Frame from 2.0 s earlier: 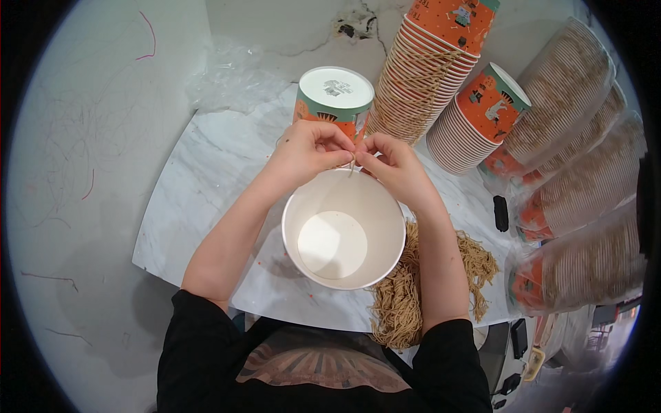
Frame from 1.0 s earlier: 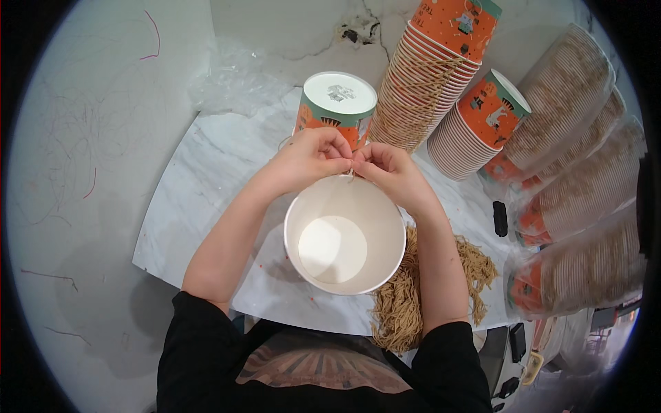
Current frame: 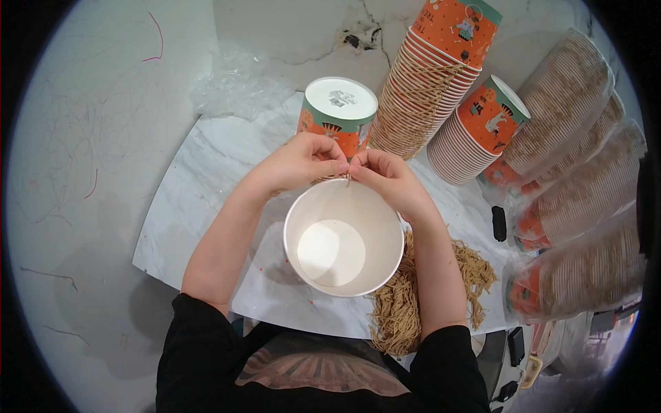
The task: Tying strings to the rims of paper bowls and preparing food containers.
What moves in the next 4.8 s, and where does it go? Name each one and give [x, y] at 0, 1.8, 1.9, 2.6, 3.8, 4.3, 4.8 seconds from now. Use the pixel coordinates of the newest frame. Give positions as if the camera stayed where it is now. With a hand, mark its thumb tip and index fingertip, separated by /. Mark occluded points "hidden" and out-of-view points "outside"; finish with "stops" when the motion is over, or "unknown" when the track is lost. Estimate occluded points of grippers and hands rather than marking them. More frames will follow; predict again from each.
orange patterned paper bowl: [344, 237] [338, 242] [338, 241] [336, 243] [338, 242] [316, 237] [325, 244]
tan twine string: [348, 176] [342, 176] [343, 177] [343, 174] [336, 174] [325, 173] [334, 176]
left hand: [345, 168]/[342, 171] [333, 166]/[327, 169] [333, 165]/[328, 168] [339, 160]/[334, 166] [323, 155]/[314, 145] [334, 155]/[324, 150] [339, 156]/[332, 151]
right hand: [351, 168]/[351, 172] [350, 181]/[352, 181] [352, 184]/[352, 182] [352, 171]/[351, 180] [347, 174]/[345, 179] [337, 168]/[328, 171] [339, 170]/[334, 176]

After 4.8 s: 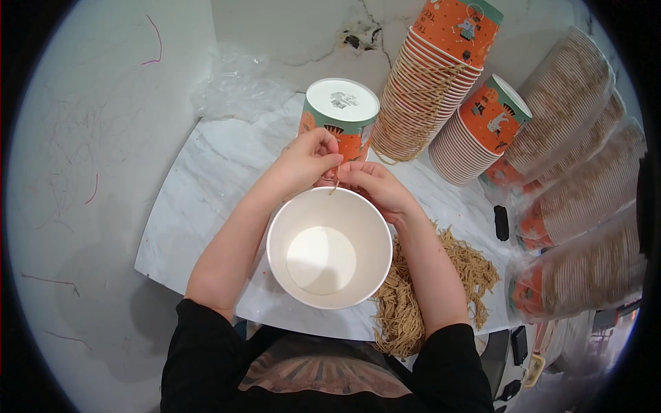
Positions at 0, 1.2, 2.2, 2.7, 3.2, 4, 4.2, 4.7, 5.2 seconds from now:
orange patterned paper bowl: [329, 248] [324, 257] [324, 257] [324, 257] [325, 240] [313, 234] [313, 234] [314, 232] [331, 250]
tan twine string: [337, 179] [358, 158] [404, 217] [384, 218] [434, 213] [324, 229] [325, 228] [327, 222] [336, 213]
left hand: [341, 158]/[335, 153] [334, 174]/[334, 165] [373, 188]/[375, 172] [363, 183]/[360, 202] [306, 309]/[331, 292] [320, 249]/[303, 204] unknown
right hand: [341, 172]/[337, 178] [413, 131]/[401, 136] [404, 170]/[397, 159] [380, 192]/[378, 183] [458, 180]/[461, 173] [336, 235]/[337, 223] [338, 235]/[341, 223] [338, 230]/[339, 218] [356, 214]/[353, 202]

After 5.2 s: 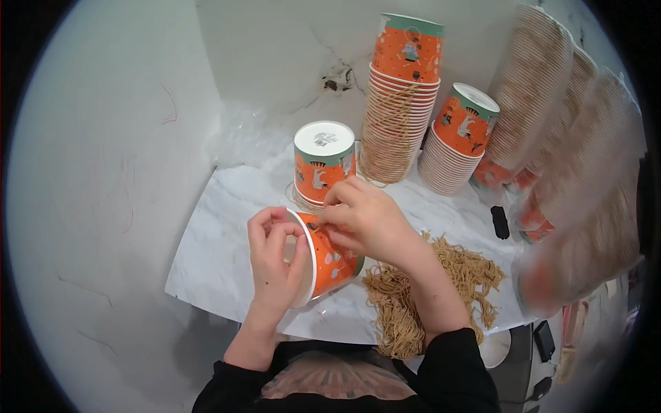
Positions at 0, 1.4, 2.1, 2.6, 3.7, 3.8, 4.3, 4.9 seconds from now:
orange patterned paper bowl: [322, 260] [338, 267] [346, 266] [341, 263] [336, 262] [335, 262] stops
tan twine string: [317, 226] [343, 206] [339, 206] [336, 202] [342, 204] [342, 203] [334, 201] [341, 208]
left hand: [295, 235]/[297, 233] [341, 208]/[341, 203] [323, 198]/[318, 199] [318, 207]/[312, 210] [344, 202]/[333, 199] [344, 201]/[333, 199] [341, 205]/[337, 199] [335, 201]/[334, 203]
right hand: [332, 225]/[328, 216] [351, 213]/[352, 207] [346, 205]/[348, 205] [345, 198]/[349, 203] [345, 203]/[347, 193] [344, 204]/[346, 195] stops

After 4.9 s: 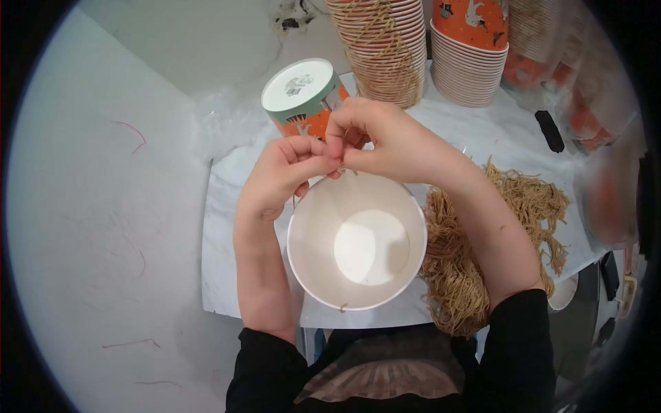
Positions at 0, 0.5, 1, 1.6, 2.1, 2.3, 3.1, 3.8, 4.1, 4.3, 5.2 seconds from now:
orange patterned paper bowl: [357, 241] [358, 240] [359, 237] [360, 235] [360, 236] [360, 234] [363, 220] [363, 219] [363, 220] [361, 220] [357, 219]
tan twine string: [342, 167] [329, 167] [340, 161] [334, 154] [336, 161] [336, 158] [344, 149] [342, 146] stops
left hand: [332, 160]/[332, 162] [327, 152]/[330, 157] [330, 146]/[332, 151] [328, 149]/[334, 146] [334, 158]/[333, 153] [332, 152]/[329, 148] [338, 143]/[329, 137] [336, 142]/[326, 137] [333, 148]/[328, 142] [329, 154]/[332, 151] [315, 128]/[324, 148]
right hand: [347, 160]/[344, 152] [341, 175]/[351, 160] [341, 158]/[348, 150] [343, 153]/[344, 146] [342, 158]/[345, 150] [342, 156]/[344, 148] [342, 137]/[348, 138] [341, 141]/[345, 142] [341, 140]/[337, 142] [340, 140]/[337, 142] [335, 140]/[336, 142]

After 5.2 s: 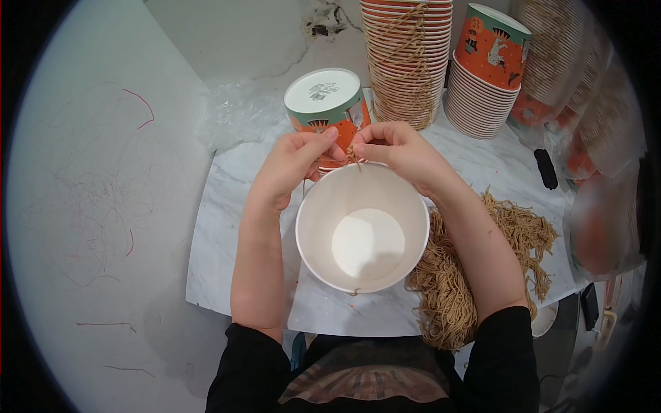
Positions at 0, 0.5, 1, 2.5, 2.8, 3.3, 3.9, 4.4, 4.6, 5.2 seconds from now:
orange patterned paper bowl: [362, 227] [363, 227] [360, 223] [359, 238] [360, 238] [359, 237] [360, 237] [359, 242] [349, 252] [342, 251]
tan twine string: [353, 157] [349, 158] [349, 153] [349, 164] [351, 163] [357, 164] [335, 168] [335, 171] [347, 177] [406, 315]
left hand: [337, 135]/[340, 156] [341, 147]/[343, 154] [335, 147]/[333, 156] [336, 151]/[335, 157] [341, 151]/[341, 158] [348, 154]/[344, 145] [310, 166]/[307, 158] [304, 173]/[304, 170] [304, 189]/[309, 182] [353, 329]/[365, 307]
right hand: [353, 150]/[352, 152] [352, 154]/[354, 155] [361, 154]/[364, 157] [356, 166]/[358, 168] [354, 159]/[353, 160] [357, 158]/[355, 160] [359, 167]/[354, 169] [368, 176]/[358, 178] [361, 184]/[356, 187] unknown

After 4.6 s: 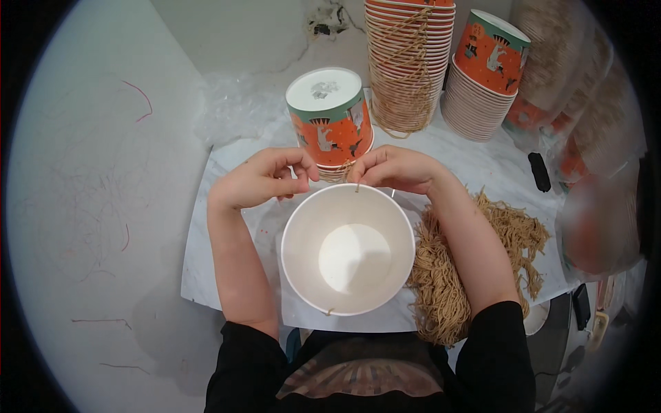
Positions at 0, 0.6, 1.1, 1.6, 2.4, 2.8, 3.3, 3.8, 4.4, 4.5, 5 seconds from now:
orange patterned paper bowl: [348, 249] [342, 248] [335, 165] [305, 130] [315, 79] [325, 108] [323, 102] [325, 113] stops
tan twine string: [347, 176] [403, 312] [377, 263] [353, 220] [338, 159] [337, 172] [331, 170] stops
orange patterned paper bowl: [493, 53] [493, 53] [493, 53] [493, 53] [493, 53] [493, 53] [493, 53] [493, 53] [488, 53] [488, 53] [505, 40]
left hand: [305, 185]/[310, 179] [354, 324]/[366, 303] [257, 116]/[279, 106] [256, 118]/[276, 102] [278, 112]/[284, 104] [291, 116]/[293, 109] [296, 118]/[286, 107] [296, 123]/[277, 113] [243, 106]/[235, 101] [242, 106]/[235, 100] [241, 107]/[235, 94]

